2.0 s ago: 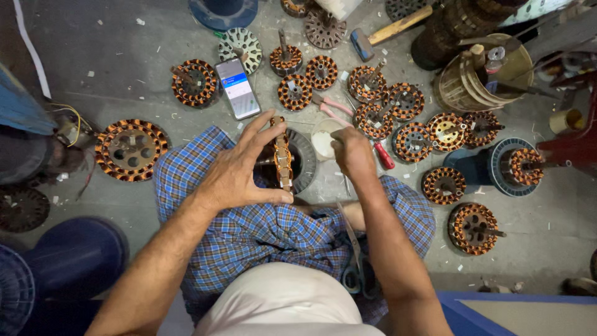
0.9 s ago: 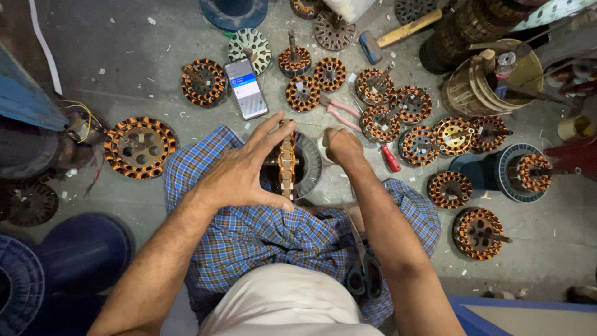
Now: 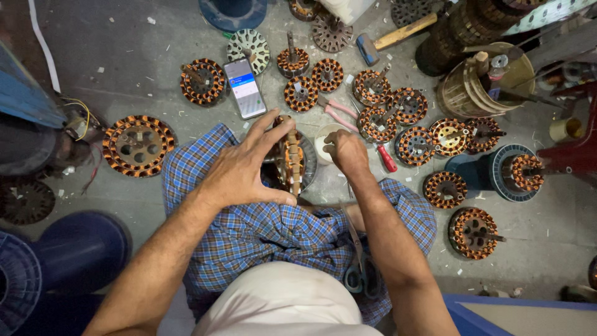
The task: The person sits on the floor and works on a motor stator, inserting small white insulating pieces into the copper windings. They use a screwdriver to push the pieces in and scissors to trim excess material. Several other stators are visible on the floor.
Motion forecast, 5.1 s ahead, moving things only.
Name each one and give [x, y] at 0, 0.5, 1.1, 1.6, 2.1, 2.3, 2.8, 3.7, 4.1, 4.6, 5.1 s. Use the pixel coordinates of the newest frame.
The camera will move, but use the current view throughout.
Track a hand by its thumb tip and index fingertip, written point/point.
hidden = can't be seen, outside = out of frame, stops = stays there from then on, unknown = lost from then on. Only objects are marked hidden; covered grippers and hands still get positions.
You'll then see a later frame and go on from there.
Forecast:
copper-wound motor stator with shaft: [291, 159] [287, 158] [276, 159] [265, 161] [269, 157] stops
blue-handled scissors: [359, 254] [359, 254] [359, 254] [359, 254] [359, 254] [359, 254] [361, 249] [349, 244] [348, 241] [357, 247] [378, 253]
small white insulating piece: hidden hidden hidden [340, 152] [335, 171] [330, 192] [323, 201] [352, 190] [350, 190] [350, 192] [341, 213]
left hand: [291, 208]/[288, 122] [287, 208]/[278, 121] [280, 210]/[269, 122] [263, 217]/[244, 127] [305, 205]/[301, 182] [329, 201]/[329, 187] [322, 208]/[325, 197] [348, 191]/[350, 186] [347, 192]/[349, 185] [348, 194]/[350, 188] [337, 215]/[341, 199]
right hand: [324, 150]/[328, 143] [330, 145]/[327, 139] [330, 149]/[332, 144] [341, 152]/[343, 146] [342, 171]/[344, 158] [339, 193]/[341, 176] [362, 278]/[371, 265] [332, 279]/[350, 232] [331, 279]/[350, 232] [336, 278]/[357, 232] [374, 290]/[375, 252]

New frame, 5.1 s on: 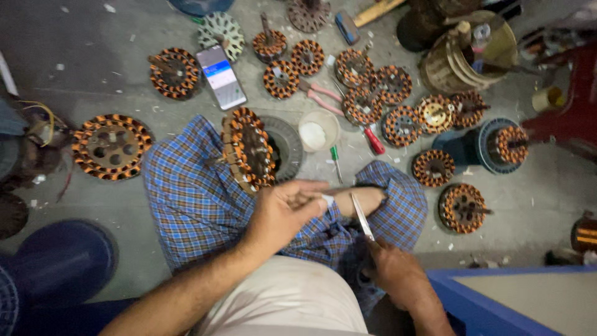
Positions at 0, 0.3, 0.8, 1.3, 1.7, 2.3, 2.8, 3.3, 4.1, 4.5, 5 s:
copper-wound motor stator with shaft: [248, 149] [248, 149] [248, 149] [248, 149] [248, 149] [248, 149] [248, 149] [248, 149] [248, 149] [248, 149] [276, 147]
blue-handled scissors: [368, 235] [360, 272] stops
small white insulating piece: [327, 200] [327, 211] [317, 206] [321, 209] [318, 206] [311, 206] [311, 206] [314, 207] [313, 203] [314, 193] [313, 170]
left hand: [323, 202]/[326, 186] [321, 215]/[325, 206] [311, 209]/[315, 204] [312, 212]/[313, 204] [312, 211]/[313, 204] [308, 212]/[307, 203] [306, 211]/[308, 205] [307, 212]/[307, 202] [303, 218]/[304, 205] [254, 172]/[221, 112] [288, 166]/[270, 109]
right hand: [365, 272]/[365, 234] [333, 216]/[334, 206] [323, 215]/[324, 207] [324, 216]/[326, 203] [323, 212]/[325, 199] [316, 210]/[320, 200] [317, 210]/[320, 202] [318, 214]/[318, 203] [314, 213]/[314, 197] [316, 202]/[317, 192] [318, 179]/[319, 168]

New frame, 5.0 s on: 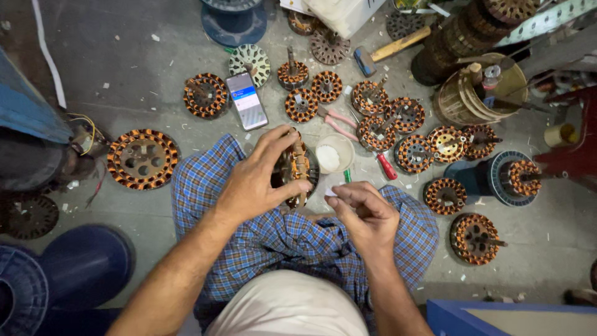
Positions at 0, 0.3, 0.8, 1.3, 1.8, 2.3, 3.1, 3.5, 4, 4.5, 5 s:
green-handled screwdriver: [348, 177] [348, 177] [348, 177] [348, 177] [348, 177] [348, 177] [348, 177] [348, 177] [348, 177] [348, 188] [361, 177]
small white insulating piece: [330, 192] [322, 185] [317, 179] [313, 177] [312, 179] [310, 180] [308, 183] [304, 181] [304, 176] [304, 185] hidden
left hand: [307, 187]/[294, 134] [300, 184]/[300, 137] [301, 181]/[299, 138] [299, 180]/[297, 137] [299, 183]/[296, 141] [299, 186]/[299, 142] [298, 190]/[299, 142] [295, 185]/[293, 145] [292, 178]/[296, 140] [308, 207]/[291, 126] [302, 218]/[307, 147]
right hand: [335, 201]/[336, 191] [326, 196]/[329, 185] [321, 189]/[324, 179] [318, 188]/[322, 180] [322, 191]/[320, 180] [313, 184]/[313, 176] [317, 185]/[316, 179] [312, 184]/[315, 178] [334, 173]/[340, 168] [346, 195]/[358, 188] [355, 186]/[358, 177]

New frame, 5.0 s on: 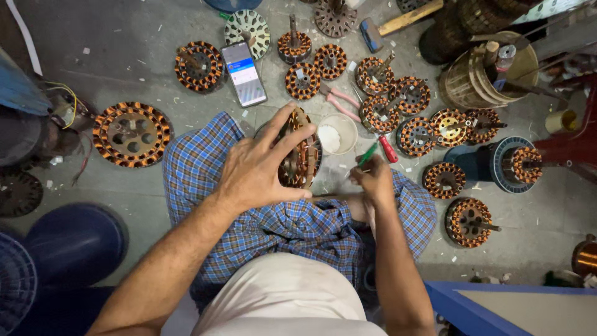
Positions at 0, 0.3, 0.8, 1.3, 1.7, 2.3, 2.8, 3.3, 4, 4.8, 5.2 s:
green-handled screwdriver: [364, 160] [376, 170] [400, 193] [400, 195] [400, 189] [420, 207] [421, 222] [372, 230] [397, 216] [385, 200] [408, 194]
left hand: [303, 201]/[311, 127] [304, 203]/[313, 127] [311, 183]/[314, 129] [303, 173]/[312, 126] [302, 172]/[310, 127] [296, 170]/[304, 125] [298, 177]/[306, 124] [307, 192]/[308, 127] [307, 189]/[298, 159] [303, 191]/[297, 162] [306, 190]/[293, 165]
right hand: [354, 169]/[358, 159] [359, 174]/[368, 164] [358, 184]/[372, 177] [335, 186]/[362, 175] [324, 176]/[353, 167] [329, 174]/[352, 172] [333, 175]/[359, 171] [319, 170]/[327, 159] [326, 162]/[344, 149] [318, 162]/[337, 148] [328, 157]/[351, 134]

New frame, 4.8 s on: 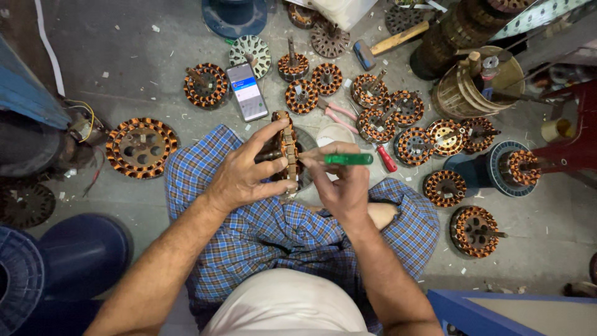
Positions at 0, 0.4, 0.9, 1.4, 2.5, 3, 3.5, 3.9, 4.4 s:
copper-wound motor stator with shaft: [286, 155] [288, 154] [286, 153] [271, 153] [267, 157] stops
blue-handled scissors: [382, 244] [382, 244] [382, 244] [382, 244] [382, 244] [382, 244] [382, 244] [382, 244] [386, 259]
green-handled screwdriver: [337, 159] [350, 147] [344, 158] [365, 155] [354, 177] stops
small white insulating piece: hidden hidden hidden hidden hidden hidden [343, 174] [339, 229] [339, 200]
left hand: [295, 189]/[286, 159] [297, 189]/[284, 163] [298, 191]/[284, 162] [276, 193]/[254, 144] [231, 169]/[216, 139] [235, 175]/[222, 155] [319, 225]/[317, 205] [333, 232]/[333, 226] [336, 203]/[340, 194]
right hand: [309, 162]/[326, 148] [318, 157]/[338, 134] [313, 161]/[328, 148] [358, 174]/[363, 160] [332, 148]/[328, 143] [329, 146]/[339, 137] [343, 176]/[343, 170] [345, 231]/[344, 222] [380, 299]/[386, 276]

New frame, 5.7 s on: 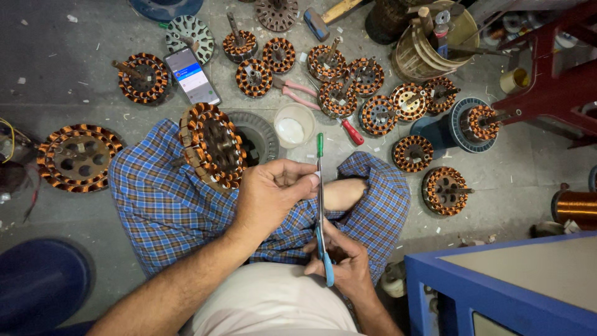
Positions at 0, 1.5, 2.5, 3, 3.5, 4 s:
blue-handled scissors: [321, 233] [349, 271] stops
small white insulating piece: [316, 175] [305, 214] [302, 214] [299, 209] [292, 208] [294, 211]
left hand: [314, 178]/[314, 172] [296, 217]/[299, 212] [296, 218]/[297, 210] [294, 218]/[291, 208] [288, 215]/[289, 207] [287, 217]/[288, 206]
right hand: [306, 270]/[322, 219] [309, 218]/[311, 210] [308, 218]/[308, 209] [302, 214]/[304, 192] [298, 216]/[298, 205] [300, 217]/[300, 207]

